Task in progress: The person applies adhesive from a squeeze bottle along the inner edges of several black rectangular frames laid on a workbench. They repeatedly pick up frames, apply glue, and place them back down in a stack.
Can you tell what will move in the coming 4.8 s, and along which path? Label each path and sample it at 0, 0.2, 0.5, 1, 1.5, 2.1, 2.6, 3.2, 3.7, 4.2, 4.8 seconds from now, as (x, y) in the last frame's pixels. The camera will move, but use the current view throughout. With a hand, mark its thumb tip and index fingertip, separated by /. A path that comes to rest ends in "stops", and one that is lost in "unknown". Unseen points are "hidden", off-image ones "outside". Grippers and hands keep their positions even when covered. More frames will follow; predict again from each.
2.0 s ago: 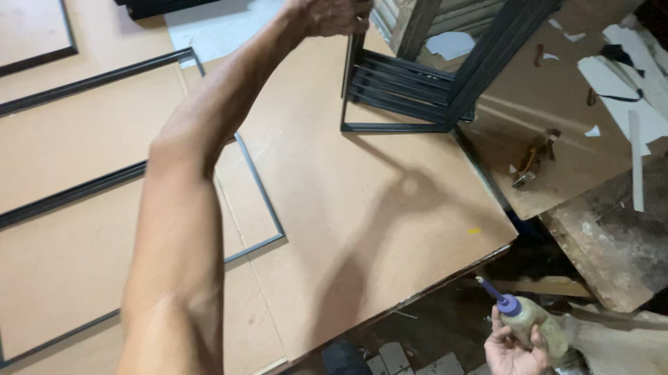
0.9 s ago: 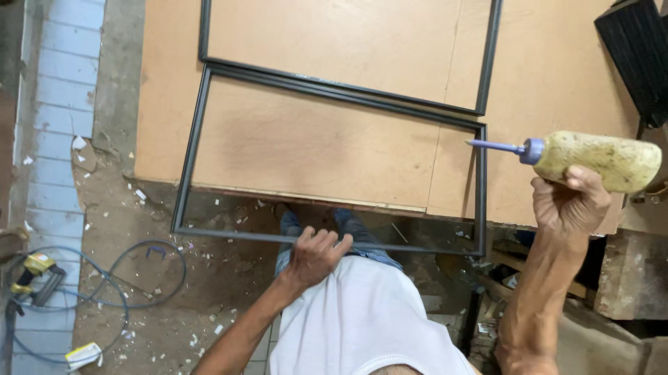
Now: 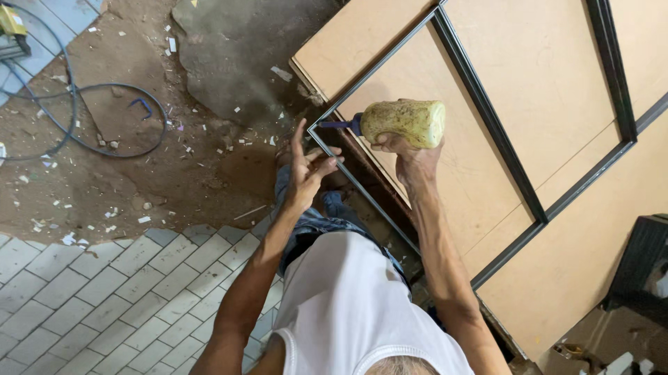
yellowish glue squeeze bottle with purple nozzle: (400, 123) (388, 125) (391, 133) (469, 68) (483, 52) (529, 174) (573, 259) (502, 289) (474, 335) (437, 244) (328, 85)
black rectangular frame: (426, 161) (426, 162) (426, 163) (423, 166) (427, 164) (426, 164) (396, 159) (406, 160) (412, 157) (426, 169) (436, 175)
left hand: (334, 161)/(303, 124) (334, 161)/(304, 123) (333, 164)/(306, 126) (333, 167)/(307, 129) (333, 168)/(307, 131) (329, 181)/(327, 165) (303, 171)/(303, 155) (310, 176)/(307, 161) (316, 181)/(312, 168) (310, 170)/(320, 165) (320, 163)/(334, 165)
right hand: (385, 138)/(400, 106) (375, 140)/(389, 110) (380, 146)/(394, 117) (455, 74)/(467, 49) (462, 45)/(499, 17) (506, 167)/(539, 159) (563, 249)/(573, 249) (493, 282)/(520, 280) (465, 328)/(486, 320) (427, 259)/(440, 233) (312, 106)/(338, 72)

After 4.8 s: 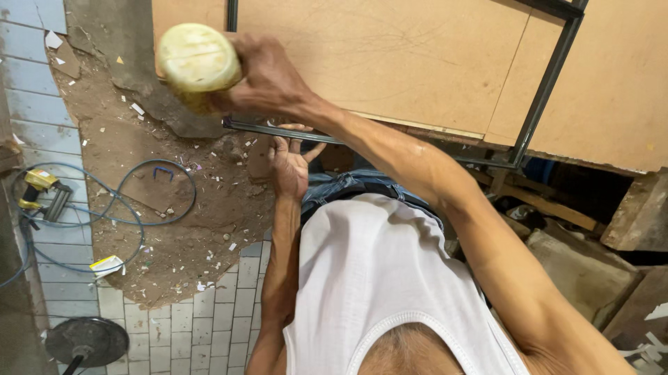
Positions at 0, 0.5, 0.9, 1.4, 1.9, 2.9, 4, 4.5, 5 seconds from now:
yellowish glue squeeze bottle with purple nozzle: (200, 66) (447, 133) (573, 126) (593, 129) (565, 145) (639, 169) outside (610, 48) (331, 3)
black rectangular frame: (391, 57) (387, 56) (379, 58) outside outside outside stops
black rectangular frame: hidden hidden hidden hidden hidden hidden (374, 76) (375, 25) (359, 16)
left hand: (274, 132)/(290, 124) (267, 134)/(278, 123) (307, 137)/(299, 124) outside outside unknown
right hand: (203, 98)/(200, 45) (434, 148)/(442, 124) (582, 129)/(573, 109) (599, 133)/(596, 117) (576, 148)/(563, 132) (645, 181)/(643, 157) outside (596, 60)/(604, 31) (325, 33)/outside

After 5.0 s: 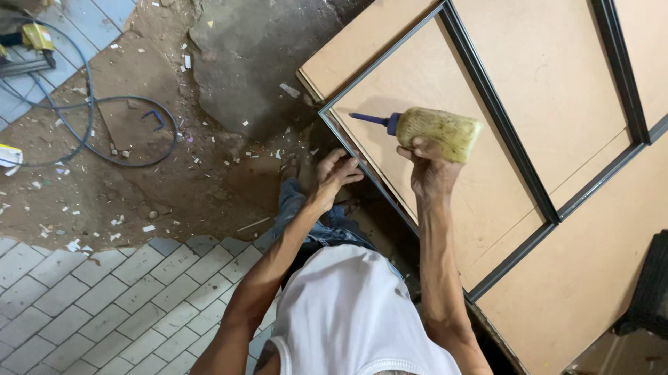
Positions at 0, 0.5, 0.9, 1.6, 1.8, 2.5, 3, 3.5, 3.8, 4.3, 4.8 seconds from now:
yellowish glue squeeze bottle with purple nozzle: (435, 133) (399, 126) (415, 113) (510, 27) (485, 49) (555, 221) (547, 253) (473, 321) (471, 324) (425, 204) (376, 97)
black rectangular frame: (438, 151) (436, 152) (435, 157) (441, 161) (439, 161) (436, 166) (416, 166) (423, 159) (427, 154) (441, 172) (452, 179)
left hand: (356, 156)/(358, 151) (358, 167)/(363, 160) (356, 171)/(361, 165) (350, 174)/(356, 169) (350, 173)/(354, 167) (336, 172)/(335, 157) (323, 166)/(323, 153) (331, 172)/(329, 158) (334, 174)/(331, 160) (328, 161)/(342, 158) (347, 161)/(358, 157)
right hand: (419, 145)/(431, 125) (387, 139)/(394, 126) (403, 123)/(416, 99) (490, 28)/(511, 3) (458, 42)/(502, 14) (536, 209)/(561, 208) (540, 244)/(565, 245) (464, 316)/(490, 306) (465, 320)/(481, 307) (419, 219)/(429, 188) (370, 104)/(378, 81)

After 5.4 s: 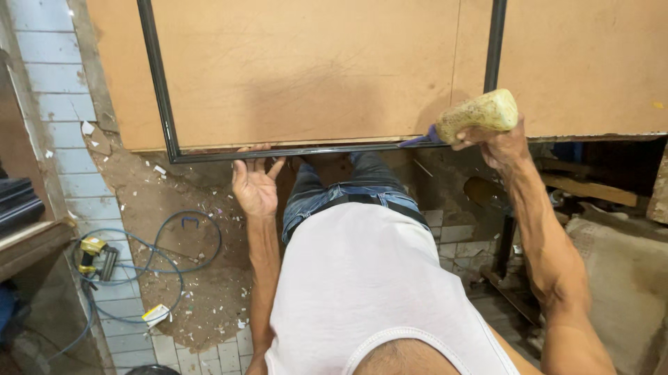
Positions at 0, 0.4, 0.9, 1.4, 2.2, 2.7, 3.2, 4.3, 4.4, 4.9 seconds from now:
yellowish glue squeeze bottle with purple nozzle: (475, 117) (585, 97) (585, 85) (558, 102) (625, 122) (643, 151) outside (617, 3) (563, 4) (278, 59)
black rectangular frame: (324, 57) (328, 60) outside outside stops
black rectangular frame: hidden hidden hidden hidden outside outside outside (339, 70) (335, 67) (319, 67)
left hand: (235, 160)/(245, 148) (240, 149)/(240, 142) (261, 54)/(246, 41) (358, 52)/(348, 27) outside outside outside (363, 153)/(358, 144) (352, 152)/(345, 143) (272, 152)/(256, 141)
right hand: (464, 131)/(467, 110) (563, 112)/(573, 104) (572, 94)/(585, 84) (565, 102)/(559, 87) (635, 128)/(624, 110) (652, 157)/(642, 142) outside (612, 21)/outside (551, 24)/outside (285, 81)/(275, 62)

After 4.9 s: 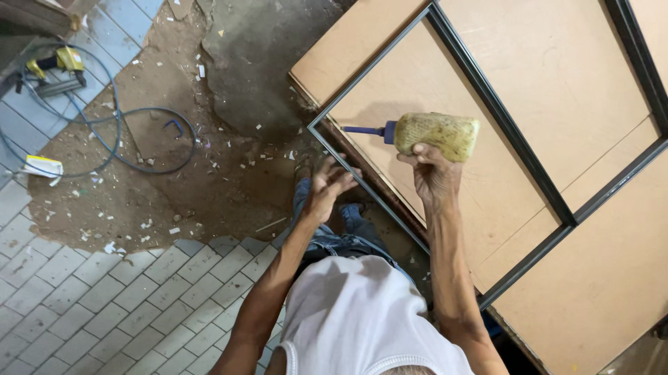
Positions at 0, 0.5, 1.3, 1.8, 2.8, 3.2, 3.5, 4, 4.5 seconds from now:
yellowish glue squeeze bottle with purple nozzle: (433, 135) (390, 135) (468, 61) (467, 70) (588, 268) (512, 304) (488, 336) (563, 256) (481, 335)
black rectangular frame: (440, 161) (429, 157) (433, 161) (434, 167) (429, 175) (432, 167) (434, 163) (436, 169) (438, 162)
left hand: (350, 175)/(343, 155) (357, 185)/(358, 174) (357, 191)/(357, 180) (355, 188)/(354, 178) (330, 176)/(330, 166) (332, 177)/(332, 169) (336, 180)/(336, 171) (334, 177)/(333, 170) (338, 181)/(338, 172)
right hand: (423, 152)/(427, 134) (382, 149)/(390, 123) (456, 73)/(461, 49) (447, 69)/(484, 40) (575, 255)/(601, 257) (501, 296)/(534, 289) (479, 333)/(508, 322) (546, 250)/(579, 245) (474, 334)/(494, 317)

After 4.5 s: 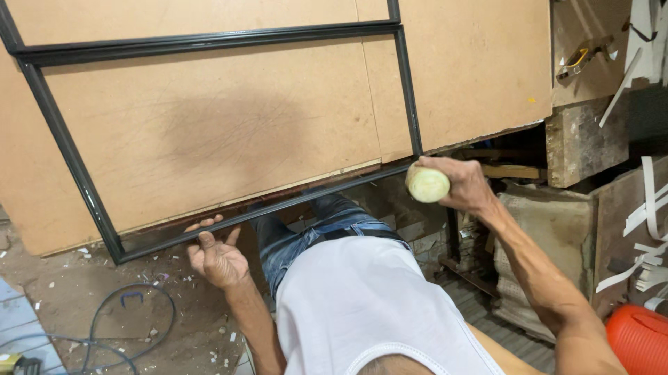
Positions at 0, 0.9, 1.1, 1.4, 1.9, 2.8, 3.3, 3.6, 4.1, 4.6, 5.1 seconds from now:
yellowish glue squeeze bottle with purple nozzle: (427, 182) (148, 186) (292, 163) (412, 136) (464, 97) (472, 117) (483, 147) (484, 156) (517, 147) (538, 113) (516, 64)
black rectangular frame: (235, 127) (257, 128) (263, 124) (262, 111) (243, 72) outside stops
black rectangular frame: hidden hidden hidden hidden hidden hidden outside outside outside (279, 92) (269, 137)
left hand: (203, 232)/(197, 225) (190, 225)/(196, 211) (190, 229)/(197, 213) (178, 229)/(188, 212) (164, 169)/(158, 168) (303, 61)/(290, 52) outside outside outside (344, 183)/(318, 164) (307, 205)/(301, 199)
right hand: (424, 186)/(420, 160) (145, 200)/(131, 178) (289, 168)/(282, 154) (408, 150)/(407, 137) (459, 106)/(463, 98) (478, 120)/(468, 108) (493, 148)/(488, 139) (493, 158)/(488, 145) (520, 152)/(513, 138) (543, 121)/(533, 106) (520, 73)/(506, 60)

